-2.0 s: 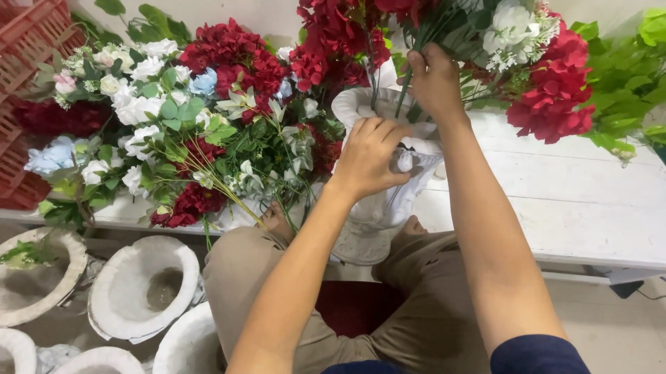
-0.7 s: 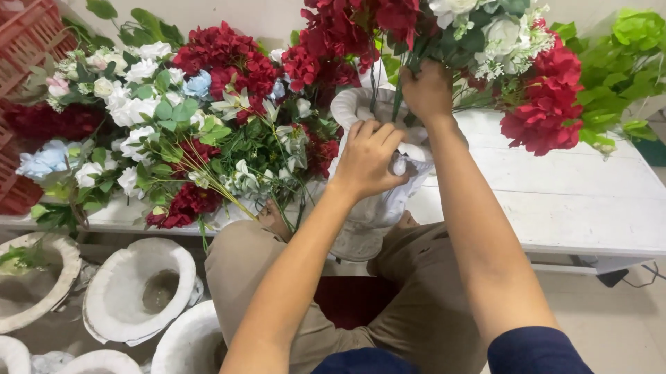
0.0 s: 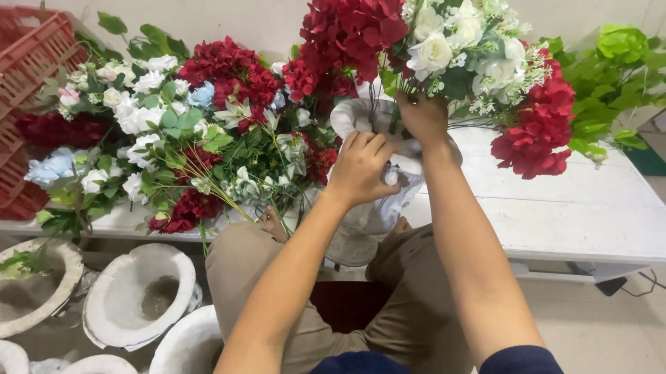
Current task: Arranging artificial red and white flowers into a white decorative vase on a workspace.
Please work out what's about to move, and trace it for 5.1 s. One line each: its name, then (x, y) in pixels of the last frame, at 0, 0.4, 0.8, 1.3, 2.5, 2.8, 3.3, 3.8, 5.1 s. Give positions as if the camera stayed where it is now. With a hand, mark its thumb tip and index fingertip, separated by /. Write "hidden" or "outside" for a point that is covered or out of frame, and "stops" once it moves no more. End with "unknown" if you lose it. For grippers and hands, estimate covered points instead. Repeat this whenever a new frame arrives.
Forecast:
white decorative urn vase: (377, 182) (378, 181) (370, 181) (370, 187) (367, 178) (370, 178) (369, 175) (374, 147) (379, 180)
white rose bunch: (466, 52) (473, 57) (439, 43) (453, 56) (454, 57) (456, 54) (462, 52) (460, 42) hidden
left hand: (402, 181)/(391, 155) (404, 180)/(393, 154) (381, 160)/(379, 131) (391, 170)/(384, 116) (355, 148)/(352, 112) (360, 146)/(371, 113) (362, 141)/(344, 108) (372, 131)/(361, 108) (386, 143)/(380, 128)
right hand: (392, 102)/(406, 108) (396, 111)/(414, 109) (385, 129)/(385, 124) (393, 164)/(390, 136) (374, 152)/(373, 131) (378, 153)/(377, 111) (376, 148)/(378, 123) (373, 142)/(385, 118) (420, 147)/(403, 132)

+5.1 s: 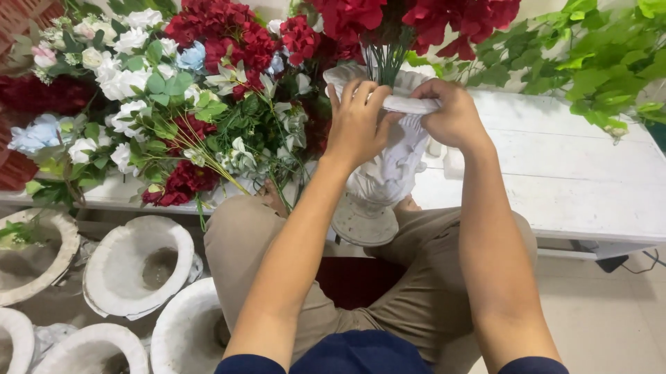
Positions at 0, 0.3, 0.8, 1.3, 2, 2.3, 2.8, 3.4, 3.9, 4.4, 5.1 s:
white decorative urn vase: (385, 156) (388, 154) (391, 156) (388, 157) (392, 158) (391, 158) (391, 161) (387, 155) (387, 147) (390, 135) (393, 143)
white rose bunch: hidden hidden hidden hidden outside outside outside outside outside outside (402, 4)
left hand: (395, 114)/(389, 97) (398, 118)/(395, 97) (406, 114)/(395, 93) (407, 116)/(397, 94) (410, 114)/(401, 91) (406, 112)/(401, 91) (404, 111)/(404, 87) (372, 121)/(381, 69) (379, 106)/(386, 78) (384, 120)/(406, 83) (378, 116)/(393, 76)
right hand: (433, 120)/(414, 102) (413, 76)/(411, 69) (405, 67)/(413, 79) (408, 80)/(416, 81) (424, 61)/(427, 67) (420, 50)/(421, 57) (427, 58)/(426, 74) (385, 117)/(395, 89) (391, 106)/(398, 85) (400, 101)/(402, 78) (396, 119)/(404, 84)

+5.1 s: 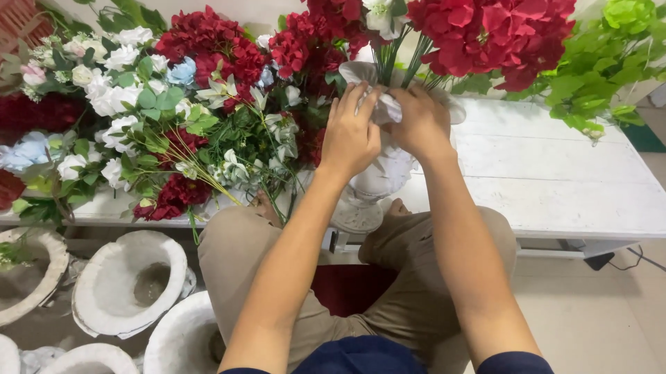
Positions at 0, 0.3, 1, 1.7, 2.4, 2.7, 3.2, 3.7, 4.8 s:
white decorative urn vase: (383, 151) (383, 150) (379, 146) (364, 131) (357, 130) stops
white rose bunch: (385, 19) (379, 10) (369, 32) (386, 17) (350, 79) stops
left hand: (367, 125)/(379, 87) (376, 117)/(370, 70) (387, 112)/(335, 64) (346, 109)/(315, 74) (231, 131)/(178, 112) (212, 146)/(163, 130) (224, 165)/(190, 149) (220, 164)/(189, 150) (208, 174)/(188, 157)
right hand: (385, 127)/(390, 94) (382, 116)/(384, 93) (374, 121)/(373, 111) (345, 133)/(347, 111) (233, 145)/(230, 113) (216, 155)/(208, 118) (233, 148)/(239, 124) (234, 143)/(237, 129) (253, 156)/(256, 139)

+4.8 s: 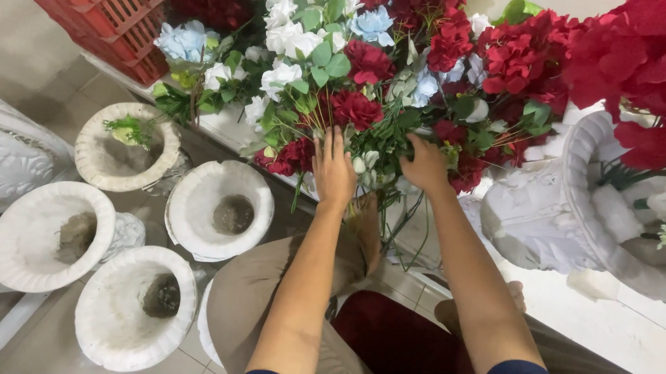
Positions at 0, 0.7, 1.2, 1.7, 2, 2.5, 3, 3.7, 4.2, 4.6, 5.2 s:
red hydrangea bunch with long stem: (421, 16) (421, 16) (421, 16) outside outside outside outside outside outside outside outside
dark red hydrangea sprig: (450, 42) (450, 42) (450, 42) (450, 42) (437, 22) (360, 62) (298, 55) (261, 75) stops
left hand: (346, 155)/(337, 128) (353, 155)/(334, 122) (389, 141)/(371, 108) (392, 141)/(377, 119) (392, 138)/(375, 112) (388, 115)/(377, 94) (338, 96)/(297, 82) (350, 104)/(320, 77) (359, 117)/(338, 98) (398, 117)/(374, 95) (468, 139)/(449, 91)
right hand: (398, 155)/(408, 135) (406, 133)/(420, 120) (399, 115)/(410, 101) (410, 98)/(415, 98) (410, 90)/(406, 91) (373, 145)/(362, 138) (371, 140)/(377, 138) (368, 139)/(375, 126) (369, 152)/(375, 142) (381, 164)/(381, 149) (441, 210)/(442, 187)

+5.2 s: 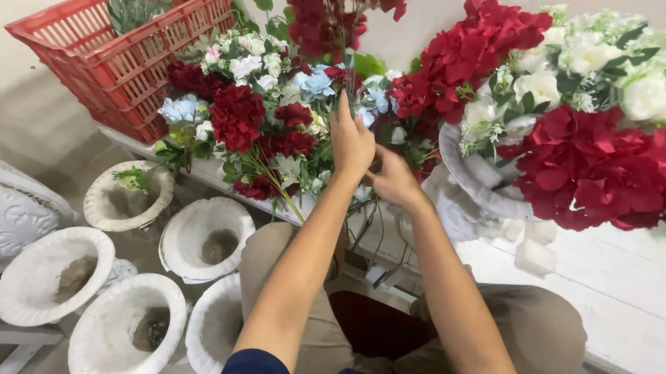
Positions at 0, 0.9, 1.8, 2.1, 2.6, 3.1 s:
red hydrangea bunch with long stem: (338, 21) (360, 45) (347, 104) (358, 132) (357, 124) (348, 138)
left hand: (357, 116)/(341, 91) (374, 140)/(354, 106) (347, 122)/(339, 104) (391, 146)/(367, 111) (371, 142)/(388, 116) (378, 154)/(384, 136)
right hand: (357, 170)/(358, 156) (405, 181)/(399, 153) (354, 176)/(356, 166) (354, 183)/(358, 171) (368, 180)/(366, 179) (382, 184)/(379, 179)

